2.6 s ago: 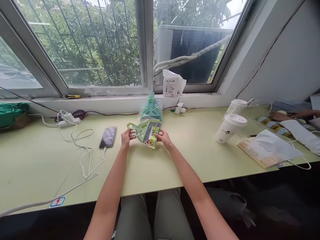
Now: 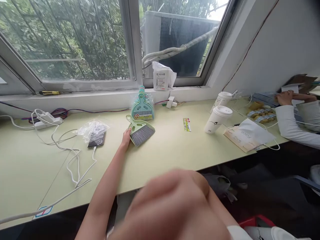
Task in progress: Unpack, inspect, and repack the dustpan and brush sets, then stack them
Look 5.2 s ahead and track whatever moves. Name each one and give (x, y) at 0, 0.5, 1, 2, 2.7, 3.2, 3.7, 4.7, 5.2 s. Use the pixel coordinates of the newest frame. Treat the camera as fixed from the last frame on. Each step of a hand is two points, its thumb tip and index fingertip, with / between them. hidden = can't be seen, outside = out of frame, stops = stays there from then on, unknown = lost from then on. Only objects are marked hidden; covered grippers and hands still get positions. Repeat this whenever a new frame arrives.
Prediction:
light green dustpan: (140, 131) (139, 132) (137, 131) (131, 138) stops
green brush with grey bristles: (142, 132) (140, 133) (138, 136) (163, 136) (164, 133) stops
left hand: (131, 127)/(134, 127) (132, 127)/(134, 128) (132, 128)/(136, 129) (122, 131)/(122, 135) (114, 129)/(119, 131) (115, 129)/(120, 131) (116, 129)/(121, 131) (117, 130)/(121, 132) (122, 131)/(123, 134)

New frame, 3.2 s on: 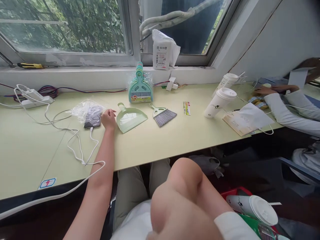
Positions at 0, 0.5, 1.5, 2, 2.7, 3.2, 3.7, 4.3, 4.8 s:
light green dustpan: (130, 119) (130, 119) (130, 119) (132, 119) (146, 124) (152, 118) stops
green brush with grey bristles: (163, 115) (163, 115) (163, 115) (163, 115) (156, 122) (154, 118) stops
left hand: (111, 110)/(117, 112) (113, 110)/(118, 112) (113, 110)/(119, 113) (119, 113)/(121, 115) (139, 117)/(138, 121) (136, 118)/(142, 116) (135, 119)/(142, 117) stops

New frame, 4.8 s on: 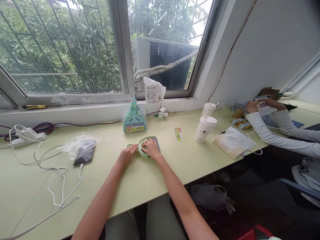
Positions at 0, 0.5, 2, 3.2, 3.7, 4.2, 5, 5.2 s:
light green dustpan: (148, 147) (143, 158) (129, 142) (127, 142) (130, 144) (133, 142) (131, 141) (131, 140)
green brush with grey bristles: (150, 147) (145, 158) (131, 143) (129, 143) (133, 143) (137, 141) (136, 140) (136, 138)
yellow-green label card: (178, 135) (178, 135) (145, 151) (147, 150) (144, 146) (140, 144) (139, 143) (140, 141)
left hand: (131, 151)/(138, 149) (129, 146)/(132, 145) (125, 142)/(124, 141) (124, 143)/(123, 141) (129, 142)/(130, 140) (133, 143)/(132, 140) (133, 147)/(130, 139) (126, 142)/(129, 139)
right hand: (142, 148)/(141, 147) (138, 152)/(140, 150) (147, 144)/(148, 141) (151, 144)/(150, 142) (145, 141)/(148, 136) (145, 141)/(148, 141) (141, 143)/(142, 140) (142, 144)/(143, 141)

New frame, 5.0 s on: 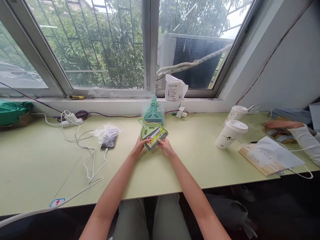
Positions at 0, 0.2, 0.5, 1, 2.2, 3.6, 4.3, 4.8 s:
light green dustpan: (153, 133) (153, 132) (154, 131) (151, 137) (149, 140) (153, 130) (150, 131) (146, 135)
green brush with grey bristles: (153, 134) (153, 132) (154, 131) (151, 137) (149, 139) (153, 130) (150, 131) (146, 134)
yellow-green label card: (155, 137) (156, 136) (157, 135) (154, 140) (151, 142) (155, 136) (152, 136) (147, 139)
clear plastic bag: (106, 133) (106, 133) (106, 133) (125, 142) (139, 134) (152, 133) (150, 136) (144, 136)
left hand: (150, 140)/(147, 132) (144, 135)/(146, 132) (128, 132)/(125, 128) (131, 145)/(131, 141) (143, 138)/(143, 132) (150, 141)/(148, 133) (146, 139)/(144, 136) (141, 142)/(142, 139)
right hand: (157, 137)/(158, 135) (158, 138)/(159, 136) (159, 137)/(160, 134) (156, 139)/(158, 137) (152, 142)/(153, 139) (157, 138)/(161, 134) (156, 138)/(156, 136) (158, 138)/(156, 139)

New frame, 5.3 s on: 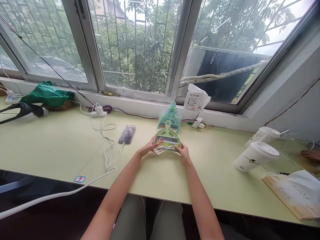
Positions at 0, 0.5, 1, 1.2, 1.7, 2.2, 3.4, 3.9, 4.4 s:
light green dustpan: (167, 139) (171, 137) (169, 136) (167, 135) (167, 136) (158, 133) (139, 110) stops
green brush with grey bristles: (167, 138) (171, 137) (170, 136) (167, 136) (167, 137) (158, 133) (139, 110) stops
yellow-green label card: (166, 144) (170, 143) (168, 142) (166, 141) (165, 142) (156, 138) (138, 114) stops
clear plastic bag: (166, 141) (171, 138) (169, 137) (167, 136) (166, 137) (158, 134) (139, 111) stops
left hand: (160, 146)/(159, 135) (162, 154)/(166, 141) (159, 139)/(160, 135) (156, 139)/(154, 132) (160, 144)/(155, 138) (146, 133)/(146, 134) (138, 131)/(141, 132) (140, 132)/(143, 132) (145, 132)/(145, 130)
right hand: (175, 146)/(176, 143) (178, 145)/(182, 144) (174, 145)/(180, 144) (173, 145)/(178, 143) (172, 146)/(173, 142) (164, 141)/(165, 141) (144, 116)/(150, 113) (173, 125)/(176, 123) (176, 131)/(175, 131)

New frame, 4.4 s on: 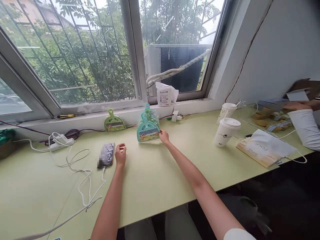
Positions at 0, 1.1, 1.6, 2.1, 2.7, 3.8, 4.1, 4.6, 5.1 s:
teal dustpan: (148, 131) (152, 145) (148, 148) (155, 144) (151, 147) (158, 157) (140, 149) (144, 161) (149, 159)
teal brush with blue bristles: (148, 131) (153, 145) (150, 148) (156, 143) (153, 148) (155, 159) (172, 147) (179, 152) (171, 156)
yellow-green label card: (150, 137) (158, 149) (155, 151) (162, 147) (161, 146) (197, 145) stops
clear plastic bag: (148, 131) (152, 145) (145, 150) (122, 155) (91, 161) stops
left hand: (125, 146)/(125, 144) (143, 151)/(146, 147) (131, 146)/(132, 145) unknown
right hand: (157, 133)/(157, 133) (157, 148)/(159, 144) (156, 149)/(157, 146) (161, 146)/(163, 144) (159, 146)/(161, 147) (156, 147)/(155, 149) (172, 138)/(169, 142) (173, 146)/(175, 145) (165, 148)/(167, 147)

